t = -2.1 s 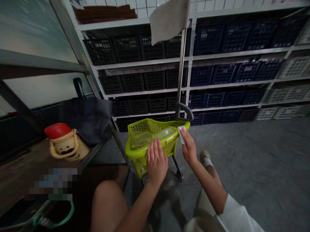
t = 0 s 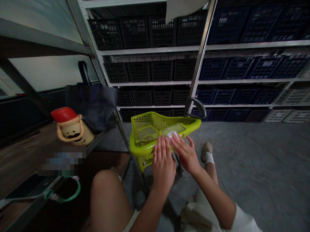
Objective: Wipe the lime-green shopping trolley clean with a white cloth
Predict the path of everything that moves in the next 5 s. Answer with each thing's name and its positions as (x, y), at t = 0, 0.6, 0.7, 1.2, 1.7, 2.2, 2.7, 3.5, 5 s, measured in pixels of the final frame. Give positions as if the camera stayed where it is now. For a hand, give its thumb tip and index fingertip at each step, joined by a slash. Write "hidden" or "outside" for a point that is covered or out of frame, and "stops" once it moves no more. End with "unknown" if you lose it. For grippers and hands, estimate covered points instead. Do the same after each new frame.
white cloth: (171, 136) (178, 133) (170, 136) (192, 131) (170, 138) (191, 130) (186, 132) (174, 134) (179, 136)
right hand: (183, 148)/(176, 135) (186, 146)/(181, 132) (183, 148)/(175, 135) (190, 145)/(187, 130) (183, 147)/(176, 136) (191, 143)/(187, 128) (187, 144)/(183, 129) (185, 147)/(178, 132) (184, 145)/(176, 131)

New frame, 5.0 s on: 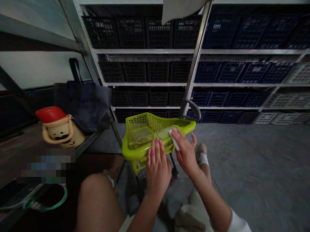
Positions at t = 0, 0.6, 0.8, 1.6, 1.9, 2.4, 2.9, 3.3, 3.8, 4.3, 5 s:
white cloth: (173, 137) (169, 136) (183, 132) (175, 134) (186, 133) (165, 139) (176, 133) (181, 133) (182, 132) (166, 138) (167, 136)
right hand: (178, 146)/(171, 132) (178, 149)/(170, 137) (185, 145)/(182, 131) (181, 148)/(177, 135) (185, 146)/(184, 132) (176, 150)/(170, 139) (180, 147)/(176, 135) (183, 146)/(179, 131) (185, 145)/(181, 130) (177, 149)/(170, 137) (178, 148)/(172, 134)

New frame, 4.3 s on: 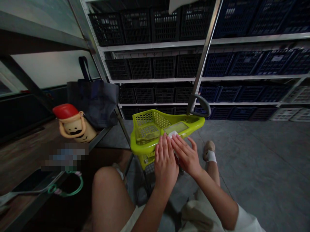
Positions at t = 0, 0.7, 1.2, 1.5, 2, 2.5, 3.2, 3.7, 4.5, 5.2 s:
white cloth: (173, 135) (174, 133) (178, 132) (171, 134) (192, 128) (194, 133) (202, 130) (189, 132) (188, 132) (186, 133)
left hand: (172, 152)/(168, 136) (172, 152)/(168, 136) (172, 152)/(169, 135) (172, 152)/(168, 136) (164, 153)/(163, 137) (177, 151)/(181, 133) (183, 152)/(186, 133) (182, 150)/(184, 132) stops
right hand: (185, 146)/(178, 134) (186, 145)/(179, 130) (187, 145)/(180, 131) (184, 147)/(174, 133) (198, 136)/(189, 125) (198, 149)/(191, 132) (204, 148)/(200, 131) (198, 147)/(193, 133) (198, 147)/(193, 133) (197, 147)/(190, 135)

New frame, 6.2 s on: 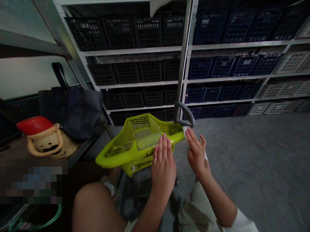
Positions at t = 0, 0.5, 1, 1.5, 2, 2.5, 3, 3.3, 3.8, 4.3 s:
white cloth: (186, 131) (171, 139) (184, 133) (184, 132) (186, 134) (186, 134) (171, 137) (170, 138) (184, 133) (173, 136)
right hand: (188, 149)/(181, 135) (185, 151)/(177, 139) (188, 150)/(182, 137) (188, 150)/(181, 138) (192, 146)/(188, 132) (187, 148)/(181, 134) (184, 150)/(175, 137) (183, 149)/(175, 137) (187, 148)/(181, 132) (183, 150)/(175, 136)

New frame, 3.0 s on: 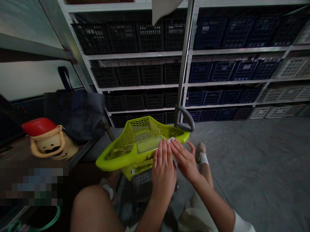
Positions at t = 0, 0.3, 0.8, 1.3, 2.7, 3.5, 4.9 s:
white cloth: (171, 140) (171, 141) (185, 137) (174, 139) (174, 140) (187, 137) (172, 142)
right hand: (184, 153)/(175, 140) (183, 153)/(175, 140) (187, 151)/(181, 136) (183, 154)/(175, 139) (186, 153)/(178, 140) (187, 151)/(182, 139) (184, 152)/(177, 142)

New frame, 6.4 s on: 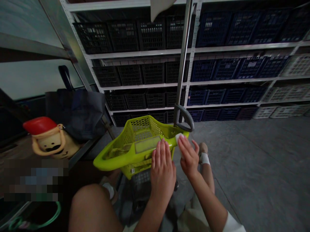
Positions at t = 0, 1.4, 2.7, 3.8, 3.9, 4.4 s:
white cloth: (179, 137) (179, 136) (186, 136) (170, 141) (185, 136) (170, 142)

